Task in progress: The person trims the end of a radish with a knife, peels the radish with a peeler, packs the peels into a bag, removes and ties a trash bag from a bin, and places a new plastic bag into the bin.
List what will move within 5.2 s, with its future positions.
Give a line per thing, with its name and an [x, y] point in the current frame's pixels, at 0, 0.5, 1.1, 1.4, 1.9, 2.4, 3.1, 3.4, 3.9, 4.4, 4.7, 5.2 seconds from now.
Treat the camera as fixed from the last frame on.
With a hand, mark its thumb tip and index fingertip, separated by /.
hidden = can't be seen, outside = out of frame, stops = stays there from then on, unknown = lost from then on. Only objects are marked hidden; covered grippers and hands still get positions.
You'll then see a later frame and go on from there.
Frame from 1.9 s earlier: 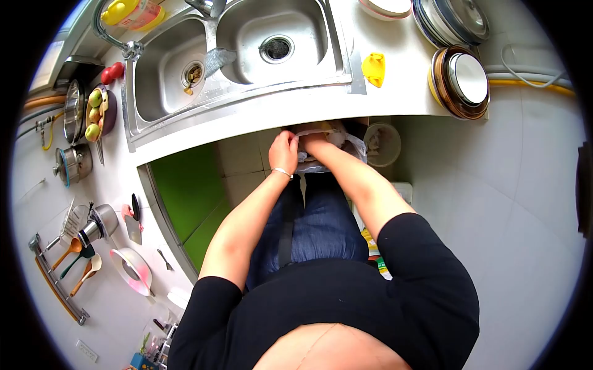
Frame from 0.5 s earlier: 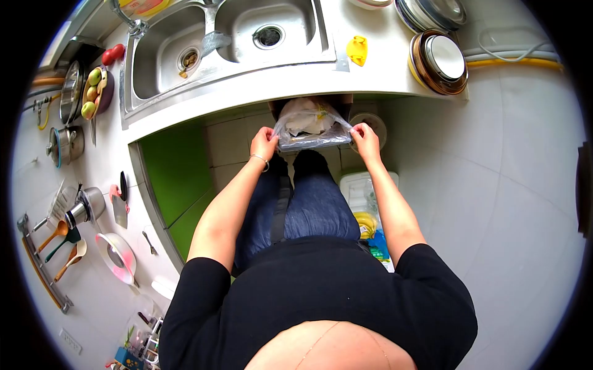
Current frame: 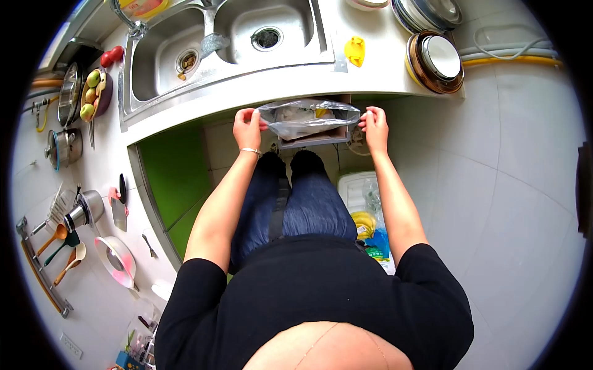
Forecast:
left hand: [255, 112]/[256, 113] [275, 121]/[274, 116] [277, 123]/[271, 108] [274, 127]/[272, 118] [298, 113]/[300, 118] [299, 120]/[292, 103] [297, 105]/[304, 110] [315, 122]/[310, 110] [313, 116]/[320, 111] [319, 121]/[320, 120] [317, 116]/[317, 117] [315, 115]/[318, 122]
right hand: [368, 111]/[366, 110] [345, 121]/[346, 121] [342, 119]/[350, 104] [346, 119]/[352, 105] [316, 114]/[318, 111] [309, 119]/[308, 116] [334, 107]/[325, 107] [317, 106]/[312, 106] [331, 119]/[333, 114] [327, 112]/[331, 107] [312, 121]/[320, 108] [317, 119]/[313, 105]

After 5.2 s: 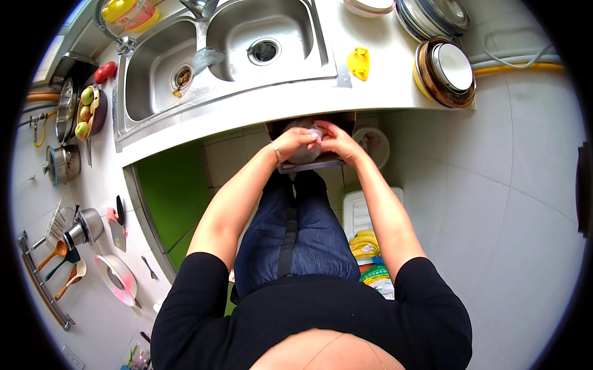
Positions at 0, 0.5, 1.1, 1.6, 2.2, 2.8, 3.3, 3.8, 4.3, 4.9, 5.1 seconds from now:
left hand: [317, 136]/[321, 144] [316, 125]/[318, 126] [311, 139]/[310, 139] [308, 136]/[306, 137] [306, 134]/[308, 135] [307, 136]/[308, 133] [292, 136]/[287, 140] [314, 136]/[315, 133] [314, 139]/[316, 136] [311, 135]/[307, 134] [308, 138]/[308, 135]
right hand: [319, 141]/[315, 125] [322, 132]/[323, 130] [314, 135]/[314, 138] [316, 136]/[318, 133] [317, 134]/[313, 127] [318, 132]/[319, 132] [330, 129]/[332, 128] [322, 134]/[327, 135] [322, 122]/[322, 119] [319, 135]/[319, 132] [317, 131]/[314, 126]

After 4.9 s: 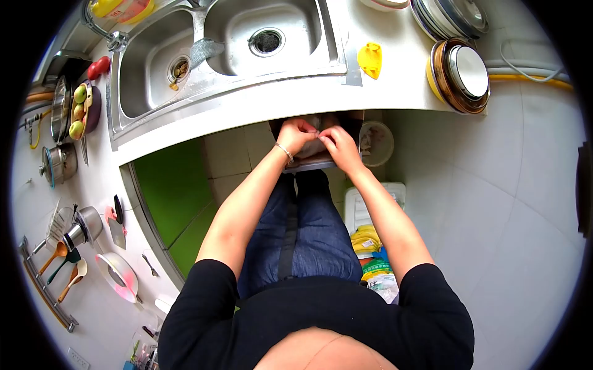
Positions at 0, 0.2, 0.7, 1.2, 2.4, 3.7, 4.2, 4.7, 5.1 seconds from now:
filled translucent trash bag: [311, 139] [315, 139] [314, 137] [298, 137] [337, 189] [338, 161] [344, 161] [345, 167] [345, 167]
left hand: [316, 133]/[312, 132] [313, 137]/[313, 133] [312, 133]/[307, 134] [286, 164]/[269, 150] [316, 172]/[292, 163] [324, 178]/[333, 160] [324, 176]/[337, 162] [332, 250]/[346, 242] [343, 306]/[351, 301]
right hand: [326, 135]/[325, 131] [323, 130]/[319, 124] [322, 129]/[321, 126] [313, 138]/[311, 121] [397, 224]/[399, 220] [340, 162]/[338, 160] [342, 162]/[341, 161] [340, 245]/[340, 241] [349, 313]/[349, 310]

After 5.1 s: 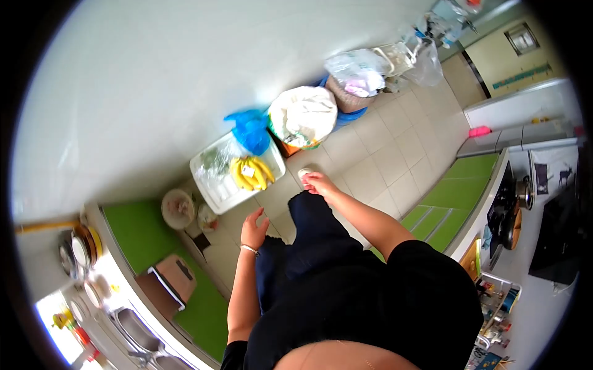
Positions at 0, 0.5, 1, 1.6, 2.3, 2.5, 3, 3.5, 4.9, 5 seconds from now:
clear plastic bag with green print: [355, 65] [356, 61] [368, 42] [393, 22] [386, 11] [379, 13] [252, 201] [192, 267] [160, 296] [164, 292]
clear plastic bag with white label: [363, 81] [363, 81] [368, 72] [368, 69] [364, 77] [364, 77] [364, 77] hidden hidden hidden
left hand: [267, 220]/[261, 208] [353, 100]/[346, 93] [343, 74]/[335, 76] [342, 77]/[340, 78] [365, 5]/outside [351, 28]/[343, 14] [260, 241]/[254, 238] [200, 295]/[187, 285] [172, 320]/[175, 321] [178, 320]/[180, 319]
right hand: [305, 178]/[303, 178] [373, 56]/[368, 51] [382, 15]/[379, 16] outside outside [424, 13]/[421, 6] [246, 228]/[221, 202] [185, 289]/[175, 290] [139, 281]/[132, 274] [142, 274]/[142, 269]

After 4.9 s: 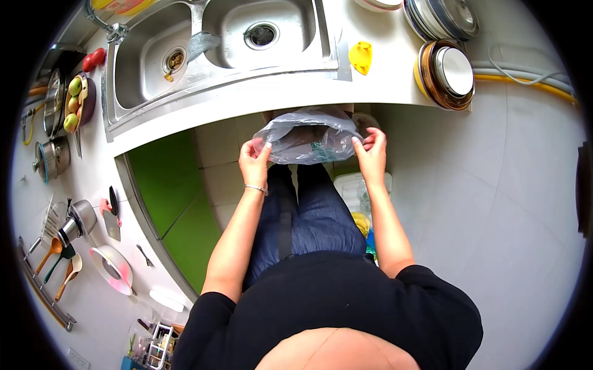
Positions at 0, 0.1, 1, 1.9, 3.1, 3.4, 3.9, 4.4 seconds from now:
left hand: [269, 144]/[264, 141] [263, 147]/[262, 150] [269, 139]/[266, 136] [274, 134]/[271, 137] [286, 188]/[293, 189] [271, 200]/[278, 200] [282, 197]/[284, 198] [287, 196]/[288, 198]
right hand: [355, 140]/[368, 132] [356, 140]/[358, 137] [354, 132]/[351, 125] [343, 129]/[344, 126] [349, 196]/[346, 195] [316, 192]/[312, 192] [312, 157]/[309, 156] [319, 152]/[324, 148]

